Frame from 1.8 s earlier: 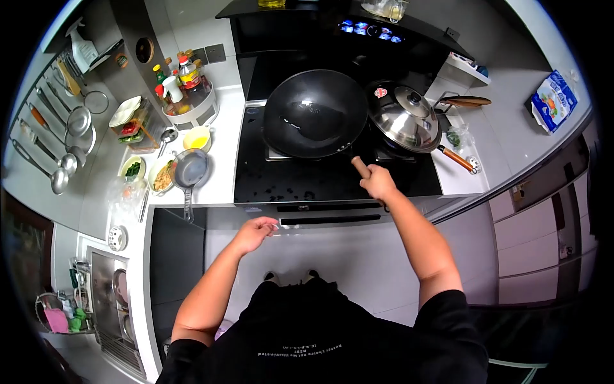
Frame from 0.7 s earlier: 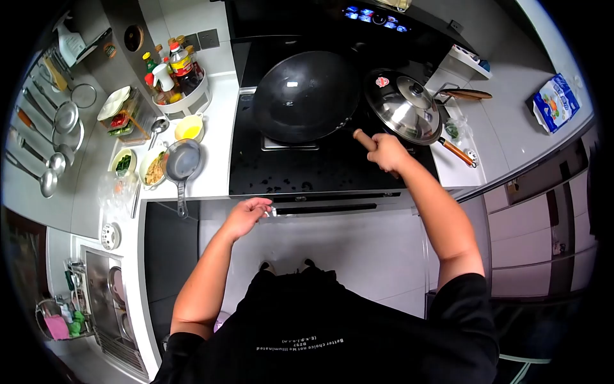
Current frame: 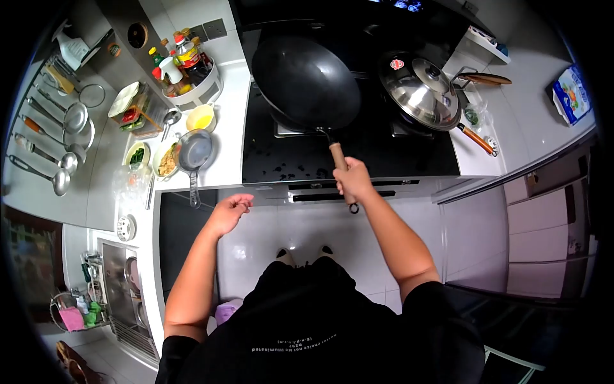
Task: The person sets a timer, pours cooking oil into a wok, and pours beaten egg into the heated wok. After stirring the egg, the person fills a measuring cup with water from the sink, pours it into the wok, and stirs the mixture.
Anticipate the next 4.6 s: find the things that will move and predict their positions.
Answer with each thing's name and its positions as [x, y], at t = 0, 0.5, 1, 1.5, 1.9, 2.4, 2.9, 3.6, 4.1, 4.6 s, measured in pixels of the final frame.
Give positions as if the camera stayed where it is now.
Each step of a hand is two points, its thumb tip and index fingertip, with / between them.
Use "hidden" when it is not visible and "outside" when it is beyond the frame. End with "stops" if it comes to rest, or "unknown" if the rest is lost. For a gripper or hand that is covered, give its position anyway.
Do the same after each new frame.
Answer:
black wok with wooden handle: [306, 84] [313, 84] [322, 79] [309, 77] [313, 87] [317, 79] [306, 85] stops
left hand: [245, 206]/[252, 199] [254, 201]/[263, 193] [250, 210]/[259, 202] [240, 209]/[248, 202] [243, 208]/[250, 201] [250, 208]/[257, 202] [283, 152]/[295, 165] [248, 150]/[251, 158] [203, 194]/[204, 191] [162, 189]/[166, 188]
right hand: [334, 171]/[337, 171] [375, 130]/[379, 130] [367, 167]/[372, 158] [333, 165]/[336, 164] [375, 130]/[378, 129] [350, 156]/[352, 149] [288, 154]/[293, 157] [342, 177]/[337, 179] [258, 145]/[269, 158] [181, 136]/[186, 132]

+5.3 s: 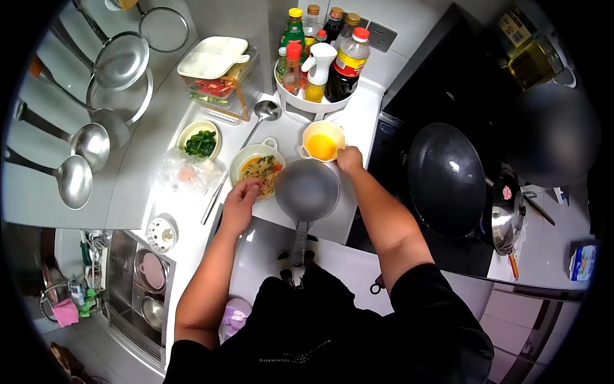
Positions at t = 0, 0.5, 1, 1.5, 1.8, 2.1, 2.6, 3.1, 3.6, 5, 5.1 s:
white two-handled egg bowl: [323, 141] [356, 136] [414, 207] [492, 228] [486, 210] [483, 200] [495, 197] [515, 205] [513, 211] [479, 193] [479, 190]
left hand: [257, 187]/[260, 182] [316, 159]/[307, 150] [384, 215]/[375, 186] [470, 236]/[465, 214] [427, 228]/[423, 218] [410, 235]/[409, 224] [400, 230]/[400, 218] [416, 236]/[420, 222] [431, 255]/[433, 240] [405, 258]/[394, 244] [405, 256]/[395, 242]
right hand: [341, 148]/[341, 157] [376, 147]/[372, 163] [428, 230]/[422, 209] [494, 237]/[490, 223] [495, 209]/[491, 202] [488, 196]/[492, 186] [492, 197]/[506, 177] [498, 213]/[521, 194] [501, 221]/[519, 201] [488, 193]/[492, 172] [490, 191]/[495, 172]

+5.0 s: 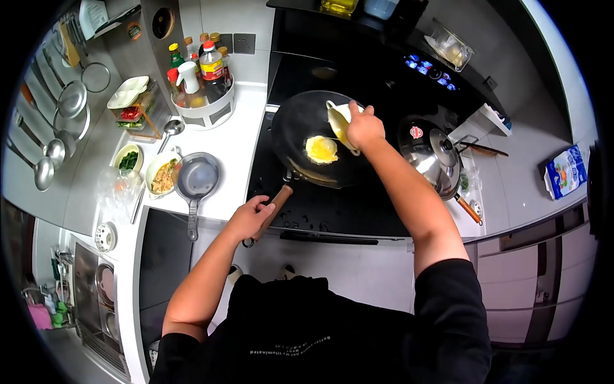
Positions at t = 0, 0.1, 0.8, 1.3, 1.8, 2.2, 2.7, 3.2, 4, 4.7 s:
white two-handled egg bowl: [343, 126] [344, 123] [352, 127] [103, 240] [95, 294] [99, 280] [104, 282] stops
long steel ladle: [152, 167] [152, 167] [152, 167] [152, 167] [152, 167] [152, 167] [152, 167] [152, 167] [146, 162] [219, 169]
left hand: [273, 207]/[266, 200] [270, 203]/[264, 196] [253, 193]/[250, 185] [95, 288]/[97, 277] [107, 361]/[107, 357] [102, 351]/[105, 350] [80, 299]/[82, 295] [116, 239]/[119, 232] [125, 205]/[122, 206] [171, 261]/[177, 262]
right hand: [356, 122]/[356, 103] [358, 120]/[361, 103] [367, 129]/[353, 137] [109, 234]/[115, 241] [89, 290]/[97, 280] [97, 285]/[93, 268] [80, 273]/[84, 269] [139, 228]/[146, 219] [130, 210]/[135, 204] [183, 227]/[186, 235]

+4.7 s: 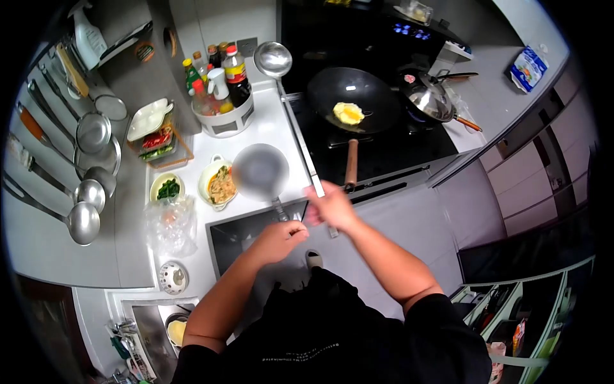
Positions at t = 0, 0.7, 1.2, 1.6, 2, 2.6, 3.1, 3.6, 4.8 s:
long steel ladle: [300, 140] [398, 126] [390, 125] [393, 124] [385, 121] [391, 135] [401, 124] [394, 129] [380, 126]
left hand: [301, 231]/[302, 232] [379, 157]/[375, 164] [371, 156]/[368, 161] [370, 157]/[367, 163] [356, 161]/[359, 168] [352, 162]/[355, 171] [376, 161]/[375, 166] stops
right hand: [306, 189]/[307, 198] [441, 144]/[434, 135] [426, 144]/[422, 139] [423, 149]/[419, 140] [414, 147]/[410, 137] [423, 157]/[420, 155] [426, 127]/[426, 133] [425, 134]/[429, 142] [409, 134]/[406, 140]

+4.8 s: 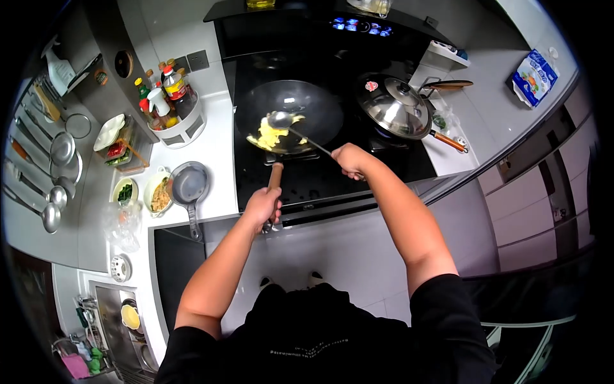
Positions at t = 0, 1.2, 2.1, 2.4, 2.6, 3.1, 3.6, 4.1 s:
long steel ladle: [314, 144] [317, 141] [311, 147] [318, 147] [331, 142] [335, 142] [321, 142] [333, 137]
right hand: [334, 157]/[332, 164] [341, 157]/[336, 161] [332, 157]/[333, 167] [344, 162]/[344, 166] [358, 153]/[357, 155] [374, 151]/[369, 155] [349, 154]/[349, 161] [365, 147]/[366, 155]

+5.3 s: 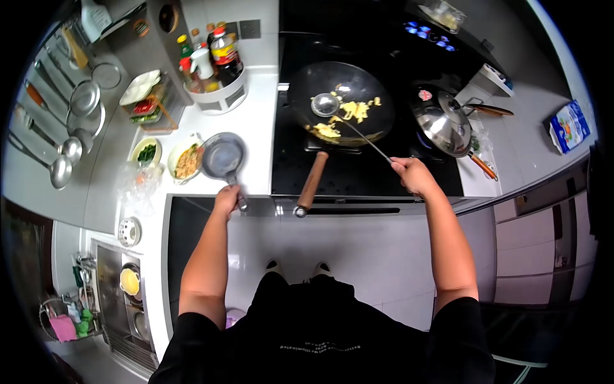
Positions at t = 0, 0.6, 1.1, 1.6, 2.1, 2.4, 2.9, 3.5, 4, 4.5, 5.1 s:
long steel ladle: [365, 138] [363, 145] [397, 132] [408, 125] [406, 129] [404, 133] [419, 132] [420, 127] [408, 123] [385, 121] [356, 174]
translucent gray measuring cup with handle: [223, 156] [219, 149] [271, 88] [304, 79] [303, 80] [305, 80] [340, 69] [352, 63] [336, 74] [326, 87] [144, 213]
left hand: [239, 185]/[239, 193] [229, 180]/[228, 183] [261, 127]/[256, 130] [290, 110]/[286, 111] [289, 109]/[285, 112] [289, 111]/[281, 111] [312, 99]/[306, 92] [324, 100]/[319, 94] [328, 107]/[325, 111] [318, 128]/[316, 132] [181, 231]/[182, 235]
right hand: [394, 164]/[393, 160] [389, 177]/[391, 174] [414, 161]/[410, 156] [421, 152]/[417, 148] [420, 157]/[417, 153] [418, 162]/[415, 158] [429, 166]/[428, 156] [429, 171]/[430, 159] [416, 163]/[414, 153] [407, 157]/[400, 143] [221, 213]/[207, 195]

